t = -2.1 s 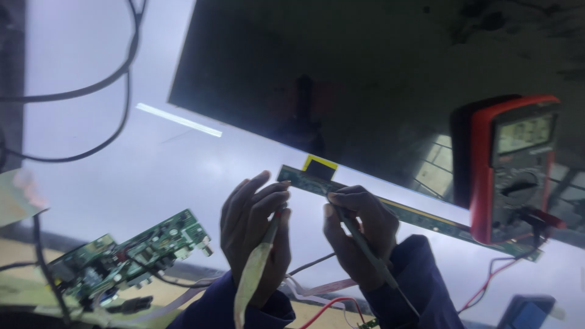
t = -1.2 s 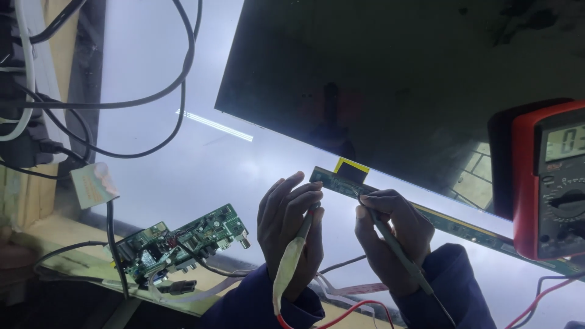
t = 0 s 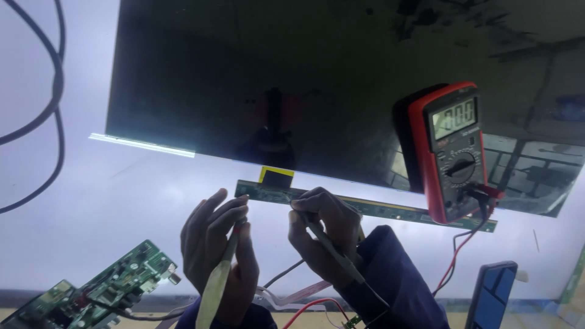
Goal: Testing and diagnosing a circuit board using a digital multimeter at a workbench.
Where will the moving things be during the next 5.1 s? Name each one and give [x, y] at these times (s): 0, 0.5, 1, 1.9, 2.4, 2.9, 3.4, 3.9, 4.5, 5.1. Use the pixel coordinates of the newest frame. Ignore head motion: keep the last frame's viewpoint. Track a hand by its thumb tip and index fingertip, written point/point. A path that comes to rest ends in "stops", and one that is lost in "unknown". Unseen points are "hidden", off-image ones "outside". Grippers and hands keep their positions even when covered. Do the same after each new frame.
black multimeter probe: [327, 244] [324, 247] [322, 246] [316, 249] [320, 239] [320, 239] [319, 239] [320, 239] [324, 228] [322, 229]
right hand: [294, 211]/[297, 208] [293, 214]/[292, 213] [285, 218]/[291, 214] [281, 221]/[284, 220] [284, 214]/[285, 208] [283, 215]/[288, 205] [283, 214]/[284, 209] [283, 213]/[285, 206] [284, 201]/[289, 195] [288, 203]/[288, 198]

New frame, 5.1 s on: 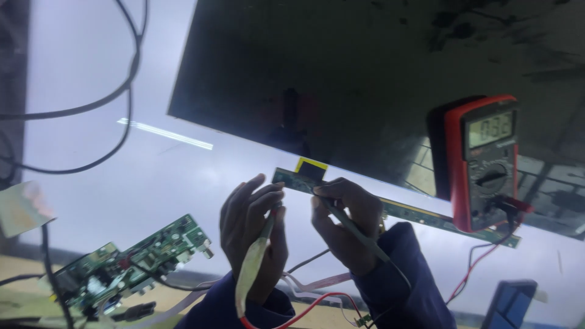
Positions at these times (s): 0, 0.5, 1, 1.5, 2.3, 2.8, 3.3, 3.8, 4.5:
black multimeter probe: [349, 226] [350, 228] [344, 230] [345, 229] [346, 228] [346, 227] [345, 227] [350, 228] [421, 242]
right hand: [318, 198]/[319, 193] [314, 199]/[319, 196] [306, 203]/[314, 193] [307, 202]/[315, 193] [309, 201]/[314, 193] [308, 200]/[315, 191] [307, 202]/[312, 194] [313, 202]/[318, 193] [406, 226]/[399, 221]

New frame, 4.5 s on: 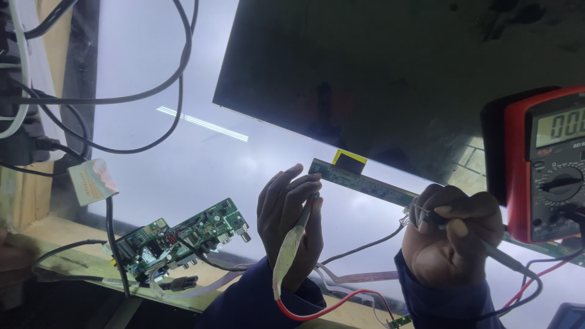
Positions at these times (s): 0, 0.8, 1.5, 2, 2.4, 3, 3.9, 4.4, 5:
black multimeter probe: [472, 241] [517, 259] [469, 252] [450, 245] [449, 242] [452, 243] [453, 251] [446, 241] [443, 240]
right hand: [454, 223]/[446, 217] [492, 231]/[481, 223] [441, 223]/[449, 208] [417, 209]/[417, 213] [415, 209]/[417, 211] [417, 209]/[418, 213] [419, 222]/[418, 220] stops

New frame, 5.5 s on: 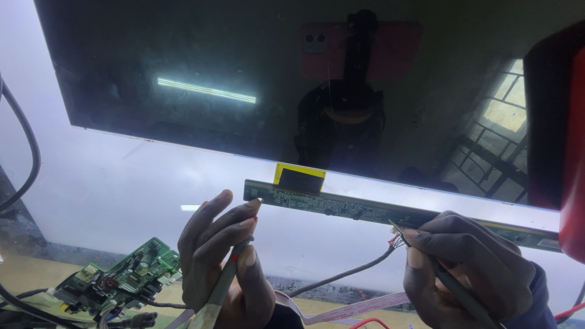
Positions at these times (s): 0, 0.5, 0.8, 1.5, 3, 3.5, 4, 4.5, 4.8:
red multimeter probe wrapped in tape: [222, 287] [222, 289] [221, 289] [215, 293] [210, 297] stops
black multimeter probe: [453, 285] [455, 285] [451, 282] [443, 280] [440, 273] [446, 266] [448, 261] [447, 261] [444, 256]
left hand: [244, 247]/[249, 228] [246, 245]/[247, 226] [245, 246]/[249, 226] [237, 249]/[247, 228] [235, 248]/[246, 230] [230, 250]/[243, 231] [228, 248]/[240, 228] [232, 245]/[240, 227] [227, 250]/[242, 229]
right hand: [415, 244]/[414, 243] [413, 247]/[413, 242] [415, 247]/[412, 242] [409, 246]/[407, 246] [422, 246]/[417, 232] [426, 243]/[425, 228] [429, 240]/[430, 228] stops

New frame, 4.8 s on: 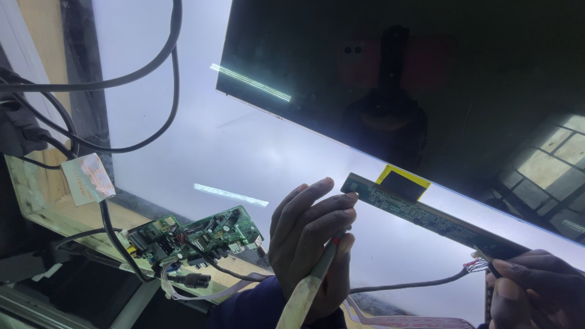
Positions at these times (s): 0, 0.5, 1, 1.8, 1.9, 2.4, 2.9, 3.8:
black multimeter probe: [514, 292] [510, 289] [510, 287] [521, 307] [495, 310] [417, 276] [415, 270] [421, 280]
right hand: [505, 274]/[501, 262] [506, 276]/[500, 268] [507, 276]/[503, 265] [520, 314]/[516, 285] [482, 297]/[483, 287] [387, 242]/[405, 236] [387, 236]/[398, 233] [390, 232]/[399, 236]

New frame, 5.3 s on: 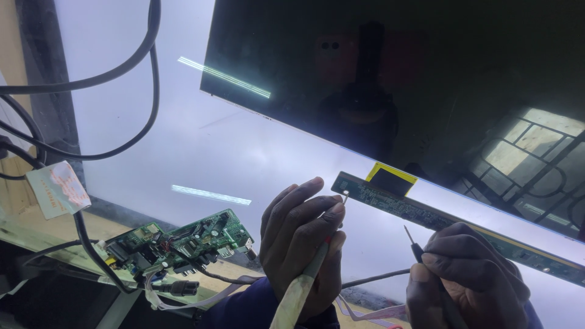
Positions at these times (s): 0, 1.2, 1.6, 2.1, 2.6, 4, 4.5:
red multimeter probe wrapped in tape: [308, 273] [311, 269] [318, 259] [318, 266] [320, 282] [331, 270] [336, 267]
black multimeter probe: [440, 291] [429, 275] [425, 281] [454, 305] outside [550, 320] [547, 315]
left hand: [337, 232]/[342, 215] [339, 228]/[341, 214] [342, 229]/[344, 215] [344, 236]/[339, 219] [353, 241]/[354, 225] [355, 232]/[351, 218] [359, 235]/[352, 218]
right hand: [424, 254]/[435, 265] [409, 240]/[423, 251] [414, 242]/[418, 258] [437, 253]/[452, 287] outside [513, 299]/[531, 285] [512, 294]/[522, 278]

